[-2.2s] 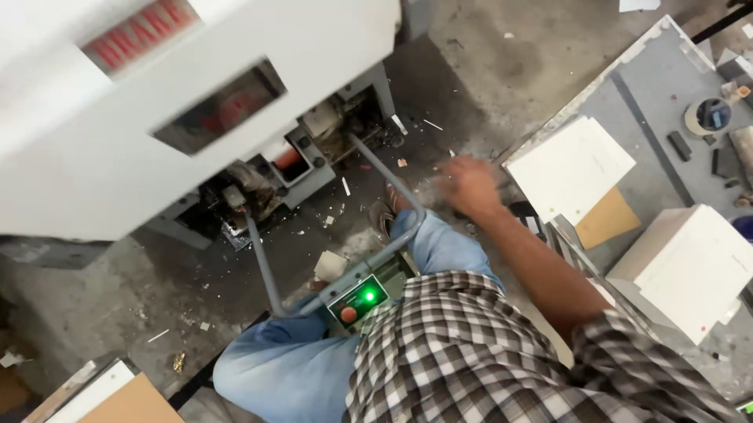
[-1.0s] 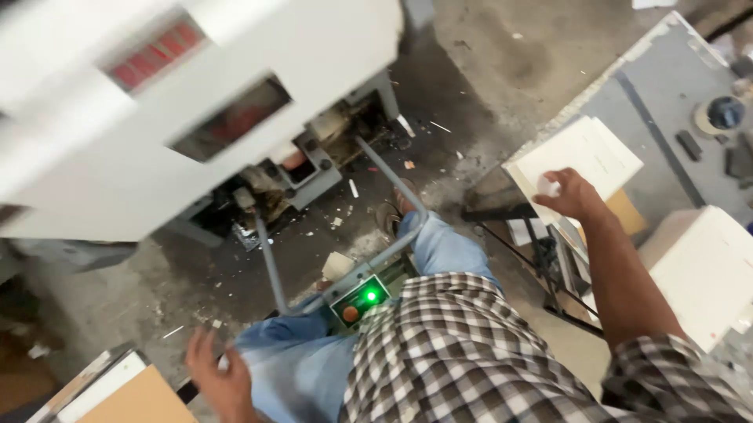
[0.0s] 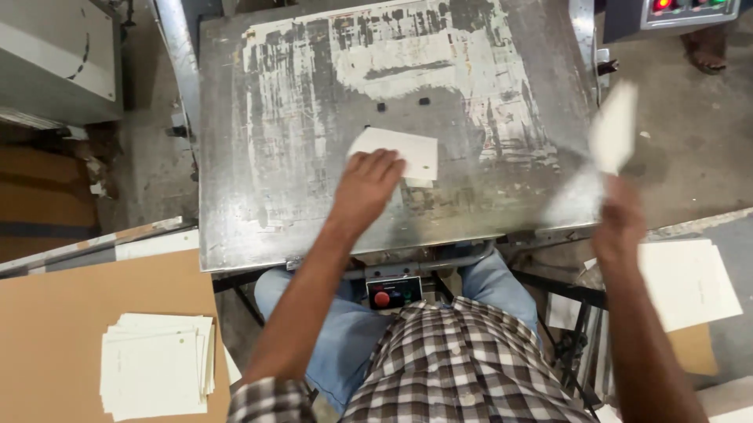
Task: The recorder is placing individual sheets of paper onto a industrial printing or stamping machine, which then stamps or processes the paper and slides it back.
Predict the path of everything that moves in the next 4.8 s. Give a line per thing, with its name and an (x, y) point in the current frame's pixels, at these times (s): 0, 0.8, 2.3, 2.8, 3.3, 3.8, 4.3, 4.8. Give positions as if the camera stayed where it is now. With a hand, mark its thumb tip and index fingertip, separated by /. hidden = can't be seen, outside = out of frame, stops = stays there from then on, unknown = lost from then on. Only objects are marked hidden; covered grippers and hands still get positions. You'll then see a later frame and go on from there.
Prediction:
white paper sheet: (398, 155) (144, 381) hidden hidden hidden (178, 359) stops
white paper sheet: (614, 129) (405, 153) hidden hidden hidden (431, 72) (416, 149) (282, 156)
white paper sheet: (680, 284) (680, 284) (680, 284) (677, 281) (675, 282) (683, 286) (722, 274) (471, 162)
left hand: (379, 179)/(393, 163) (196, 377)/(183, 366) unknown
right hand: (610, 199)/(613, 190) (435, 193)/(416, 177) (508, 202)/(517, 184) (606, 291)/(644, 279) (619, 296)/(637, 280) (631, 295)/(639, 279) (707, 285)/(707, 276) (502, 206)/(492, 182)

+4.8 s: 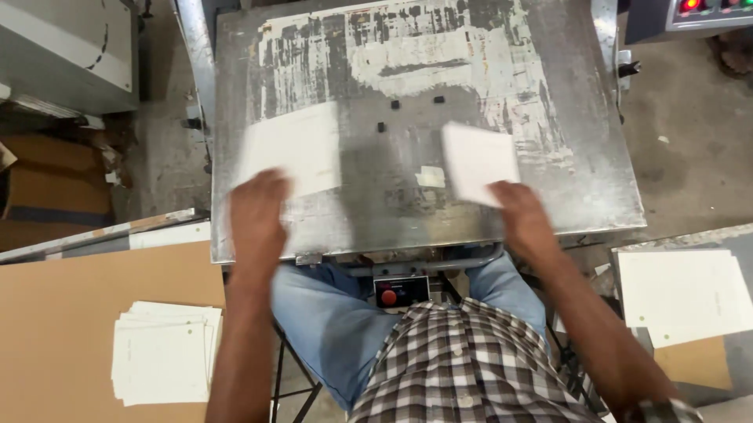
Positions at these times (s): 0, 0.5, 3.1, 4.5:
white paper sheet: (291, 150) (154, 366) hidden (155, 365)
white paper sheet: (480, 163) (410, 149) hidden (256, 174)
white paper sheet: (680, 296) (680, 296) (689, 291) (455, 164)
left hand: (270, 208)/(287, 187) (193, 366)/(177, 356) (262, 299)/(253, 285) (245, 232)/(255, 209)
right hand: (509, 210)/(500, 185) (442, 194)/(426, 175) (624, 303)/(641, 291) (479, 205)/(468, 182)

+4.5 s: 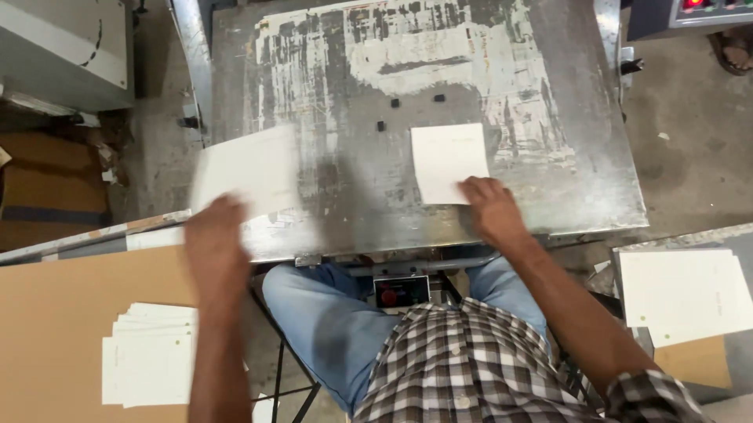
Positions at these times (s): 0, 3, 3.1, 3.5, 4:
white paper sheet: (247, 176) hidden hidden (185, 346) (185, 346)
white paper sheet: (451, 163) hidden hidden (460, 40) (427, 144)
white paper sheet: (682, 296) (714, 295) (710, 297) (712, 308) outside
right hand: (476, 203)/(465, 179) (627, 301)/(646, 284) (626, 302)/(644, 286) (651, 312)/(656, 295) (731, 316)/(726, 311)

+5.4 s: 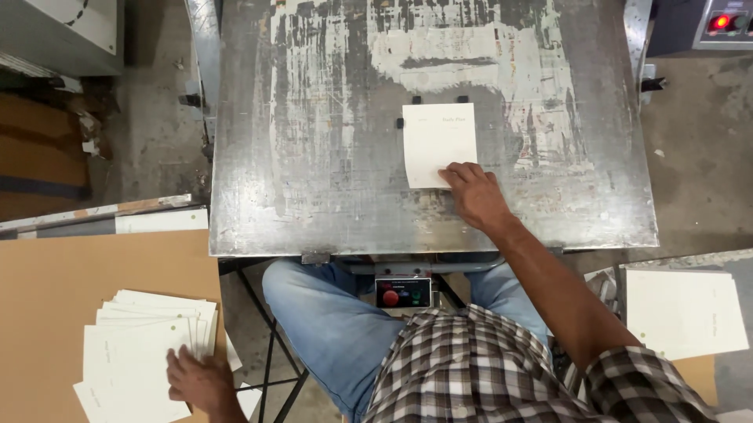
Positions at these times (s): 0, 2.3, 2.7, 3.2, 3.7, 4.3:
white paper sheet: (139, 370) hidden (196, 344) (196, 344) (196, 344) hidden
white paper sheet: (440, 145) hidden (507, 56) (465, 143) (349, 141) (150, 353)
white paper sheet: (682, 313) (704, 317) (709, 324) outside (526, 164) (449, 146)
right hand: (459, 189)/(446, 172) (638, 319)/(656, 309) (656, 326)/(658, 309) (732, 329)/(730, 319) (543, 205)/(537, 185) (470, 193)/(453, 173)

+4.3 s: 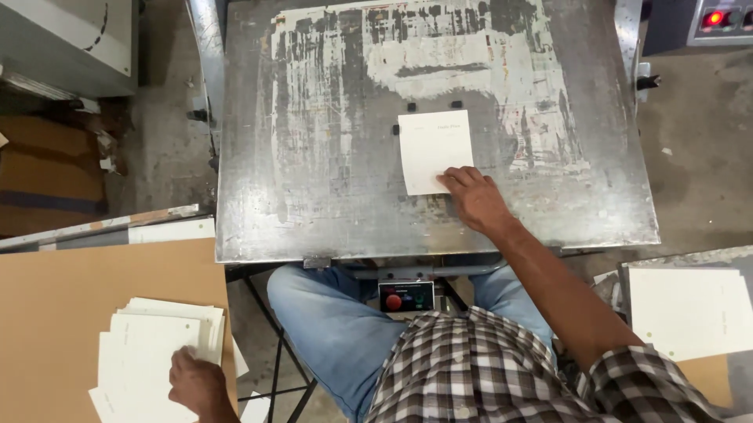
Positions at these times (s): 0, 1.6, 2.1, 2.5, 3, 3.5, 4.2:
white paper sheet: (153, 358) hidden hidden hidden (202, 359) (202, 359) hidden
white paper sheet: (437, 152) hidden hidden hidden (500, 63) (447, 152) (123, 273)
white paper sheet: (687, 313) (687, 313) (703, 307) (702, 311) (710, 329) outside (460, 171)
right hand: (461, 197)/(444, 177) (588, 259)/(610, 244) (632, 310)/(666, 301) (638, 315)/(658, 302) (653, 328)/(661, 314) (743, 325)/(739, 320) (478, 219)/(466, 195)

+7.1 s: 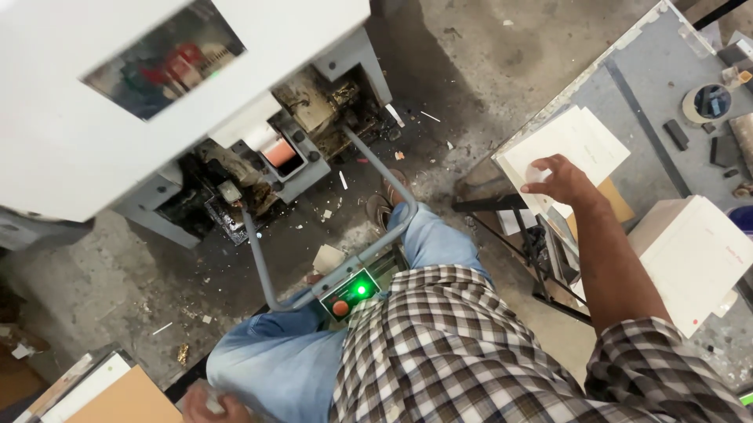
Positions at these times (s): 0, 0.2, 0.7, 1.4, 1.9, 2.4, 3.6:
white paper sheet: hidden hidden (280, 158) (147, 238) outside outside hidden
white paper sheet: (560, 159) (563, 160) (575, 160) (338, 114) (246, 186) (241, 187) hidden
left hand: (215, 387)/(194, 382) (216, 334)/(196, 321) (318, 201)/(298, 180) (161, 292)/(160, 265) outside outside unknown
right hand: (522, 190)/(533, 168) (524, 191)/(535, 169) (559, 175)/(555, 161) (407, 148)/(395, 128) (323, 199)/(298, 190) (317, 196)/(295, 189) (427, 174)/(430, 154)

